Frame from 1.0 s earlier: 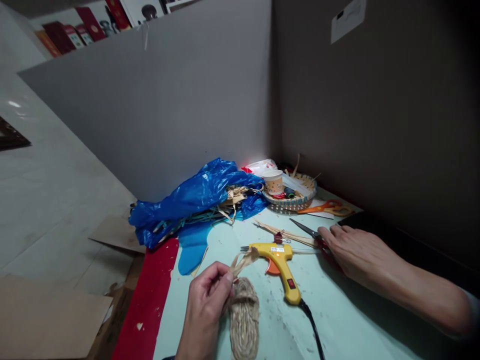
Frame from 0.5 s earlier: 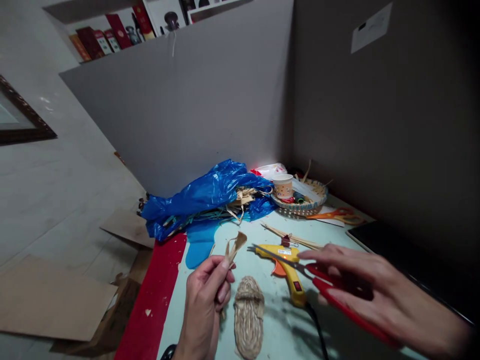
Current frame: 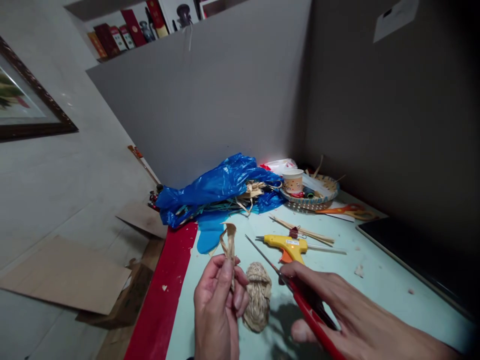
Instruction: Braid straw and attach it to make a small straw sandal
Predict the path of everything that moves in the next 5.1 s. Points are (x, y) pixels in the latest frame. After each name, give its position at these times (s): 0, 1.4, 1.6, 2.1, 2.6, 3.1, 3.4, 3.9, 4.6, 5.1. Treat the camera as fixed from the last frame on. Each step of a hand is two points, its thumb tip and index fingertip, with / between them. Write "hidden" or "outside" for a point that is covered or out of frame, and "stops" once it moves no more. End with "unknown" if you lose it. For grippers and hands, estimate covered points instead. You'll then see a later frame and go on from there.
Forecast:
red-handled scissors: (296, 293) (259, 352) (265, 349) (339, 237) (346, 247) (354, 258) stops
small woven straw sandal: (257, 297) (257, 297) (257, 297) (257, 297) (257, 297) (257, 297) (258, 291) (263, 286) (261, 285) (251, 276)
braided straw strip: (230, 252) (182, 351) (195, 348) (211, 319) (244, 270) (266, 237) (260, 243) (262, 249) (257, 262) (250, 259)
left hand: (235, 256)/(236, 262) outside (195, 354)/outside (212, 307)/(220, 307) (254, 267)/(261, 281) (252, 230)/(258, 231) (255, 268)/(257, 267) (264, 269)/(257, 270) (267, 270)/(258, 269) (255, 258)/(250, 261)
right hand: (292, 324)/(276, 283) outside outside (328, 260)/(330, 263) unknown

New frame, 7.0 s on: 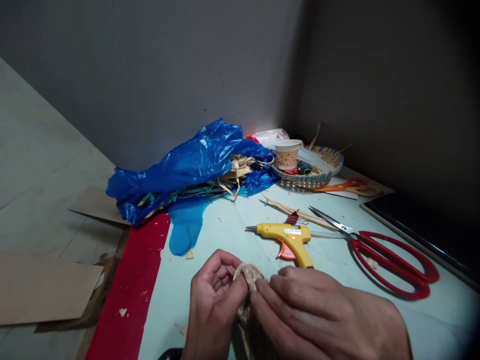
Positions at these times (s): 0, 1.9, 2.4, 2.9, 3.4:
small woven straw sandal: (246, 298) hidden hidden (250, 359) outside
braided straw strip: (247, 276) hidden hidden (253, 333) outside

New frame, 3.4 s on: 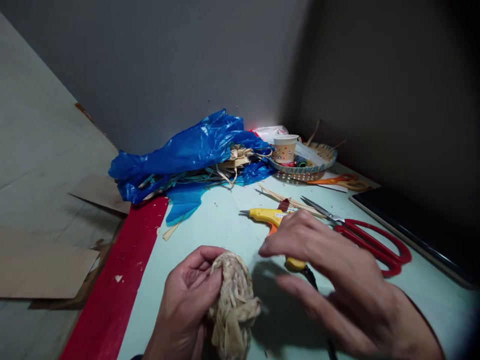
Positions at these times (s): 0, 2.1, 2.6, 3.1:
small woven straw sandal: (233, 303) (242, 274) (247, 277) (240, 291)
braided straw strip: (231, 308) (235, 261) (222, 265) (212, 267)
right hand: (278, 282)/(260, 263) (252, 264)/(256, 267) (285, 223)/(292, 240) (289, 244)/(283, 223)

